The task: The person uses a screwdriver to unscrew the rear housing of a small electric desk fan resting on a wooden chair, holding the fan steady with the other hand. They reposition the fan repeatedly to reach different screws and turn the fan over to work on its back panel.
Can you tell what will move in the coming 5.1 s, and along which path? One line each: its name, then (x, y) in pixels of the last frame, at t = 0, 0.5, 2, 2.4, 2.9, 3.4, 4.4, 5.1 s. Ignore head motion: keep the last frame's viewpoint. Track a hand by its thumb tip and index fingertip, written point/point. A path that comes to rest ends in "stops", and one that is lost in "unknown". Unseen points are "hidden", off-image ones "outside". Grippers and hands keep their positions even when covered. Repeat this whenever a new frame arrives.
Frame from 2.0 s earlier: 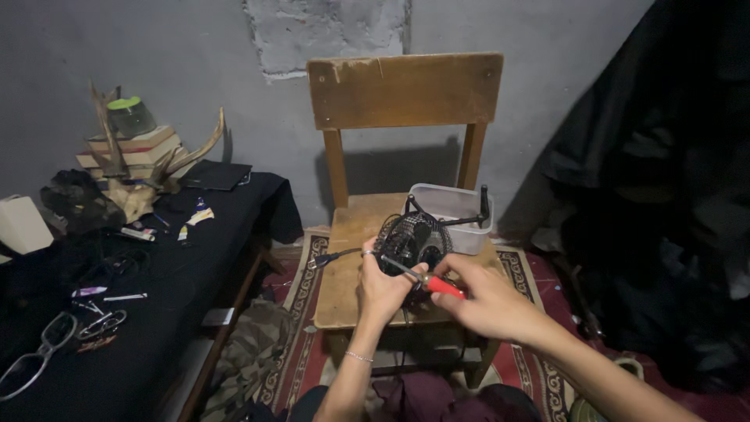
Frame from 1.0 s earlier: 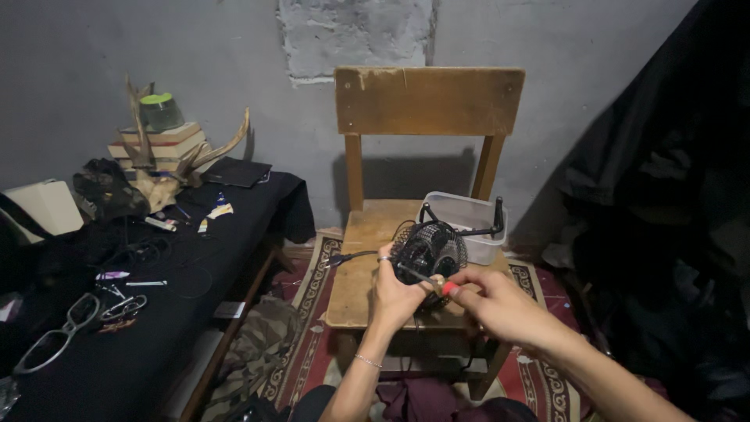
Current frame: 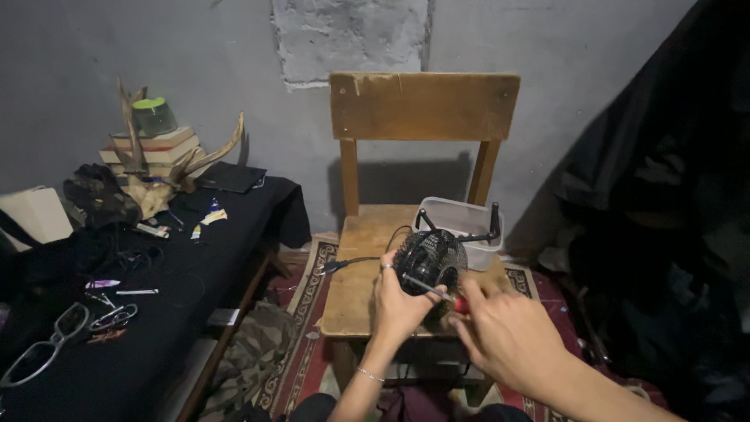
red-handled screwdriver: (446, 298) (449, 299) (446, 297) (434, 289) (440, 286) (453, 297) (440, 299) (468, 296)
left hand: (442, 287)/(399, 251) (441, 288)/(400, 251) (437, 283)/(392, 251) (442, 282)/(397, 249) (442, 281)/(397, 250) (443, 280)/(395, 248) (436, 284)/(391, 250) (456, 279)/(411, 246)
right hand: (464, 329)/(468, 295) (466, 309)/(459, 316) (457, 295)/(457, 307) (469, 326)/(446, 289) (480, 318)/(461, 276) (473, 303)/(467, 311) (458, 327)/(452, 308) (470, 317)/(476, 289)

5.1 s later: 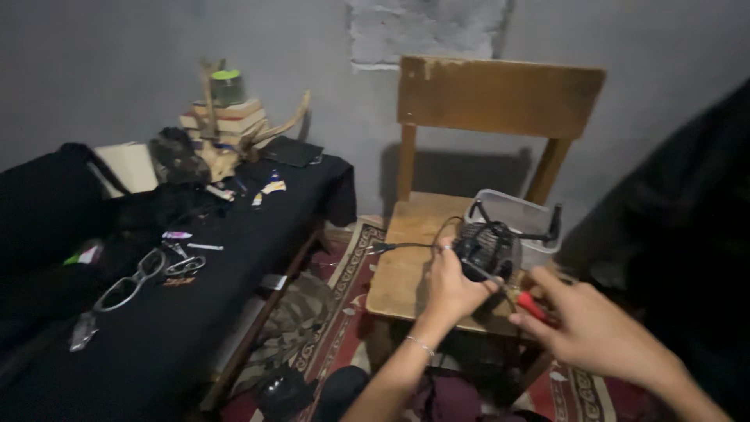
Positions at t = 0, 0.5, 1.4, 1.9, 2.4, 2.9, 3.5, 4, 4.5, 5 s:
small black desk fan: (486, 254) (475, 253) (475, 254) (477, 256) (474, 254) stops
red-handled screwdriver: (516, 295) (494, 287) (479, 283) (487, 294) (481, 289) (466, 275) (476, 274) (482, 277) (474, 276) (474, 279)
left hand: (502, 277)/(459, 238) (487, 273)/(446, 237) (481, 279)/(440, 242) (481, 283)/(439, 241) (478, 279)/(435, 233) (466, 275)/(431, 233) (461, 271)/(437, 229) (439, 260)/(442, 246) (435, 261)/(438, 247) (428, 260)/(429, 248)
right hand: (515, 316)/(525, 290) (515, 295)/(514, 307) (502, 322)/(491, 298) (503, 323)/(507, 306) (486, 317)/(501, 295) (498, 309)/(484, 274) (503, 310)/(496, 276) (496, 306)/(502, 280) (508, 318)/(486, 274) (506, 324)/(476, 280)

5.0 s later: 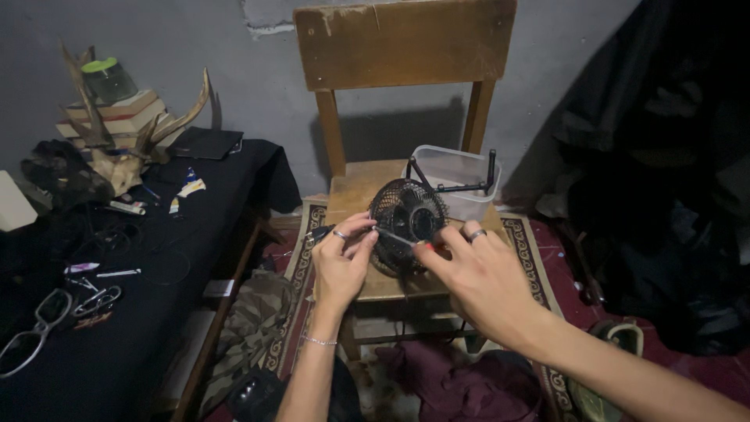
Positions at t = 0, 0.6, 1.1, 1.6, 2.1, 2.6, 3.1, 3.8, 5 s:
small black desk fan: (408, 225) (408, 225) (408, 225) (408, 225) (408, 225) (408, 225) (389, 238) (396, 237) (396, 244)
red-handled screwdriver: (420, 246) (454, 243) (448, 261) (444, 281) (494, 273) (498, 282) (483, 278) (455, 218) (427, 231)
tiny metal screw: (374, 227) (369, 222) (386, 230) (403, 226) (475, 187) hidden hidden hidden hidden
left hand: (374, 234)/(372, 221) (364, 227)/(361, 219) (380, 240)/(379, 228) (398, 237)/(399, 223) (468, 190)/(467, 179) (442, 168)/(448, 162) (383, 215)/(370, 209) (375, 242)/(361, 226) (406, 241)/(376, 207)
right hand: (458, 284)/(422, 247) (460, 262)/(466, 234) (459, 283)/(456, 250) (457, 304)/(454, 273) (500, 292)/(503, 270) (503, 299)/(506, 279) (485, 298)/(493, 274) (436, 229)/(440, 211) (430, 265)/(427, 229)

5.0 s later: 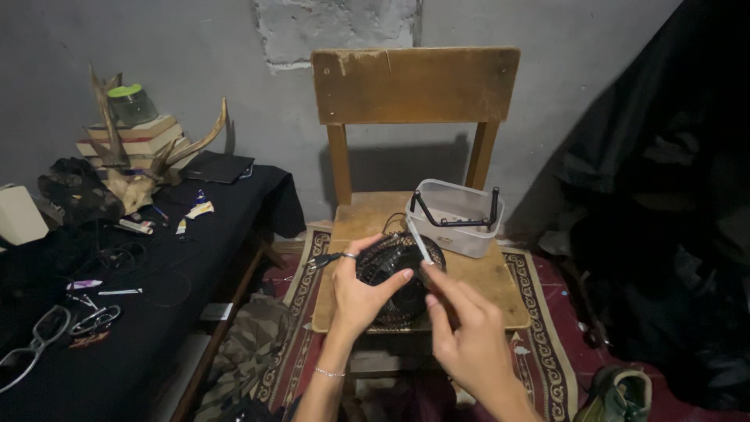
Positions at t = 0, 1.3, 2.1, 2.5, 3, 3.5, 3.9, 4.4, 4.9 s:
red-handled screwdriver: (429, 265) (423, 288) (424, 287) (426, 285) (422, 281) (434, 283) (431, 283) (446, 290) (446, 291)
left hand: (408, 273)/(380, 237) (405, 276)/(377, 239) (405, 277)/(377, 239) (406, 277)/(376, 239) (407, 278)/(376, 239) (410, 280)/(379, 241) (410, 282)/(380, 242) (421, 291)/(398, 245) (418, 288)/(388, 247)
right hand: (432, 299)/(429, 262) (433, 309)/(420, 265) (432, 303)/(418, 263) (434, 301)/(420, 263) (434, 302)/(420, 267) (445, 304)/(429, 264) (442, 302)/(430, 267) (454, 308)/(434, 269) (457, 312)/(439, 272)

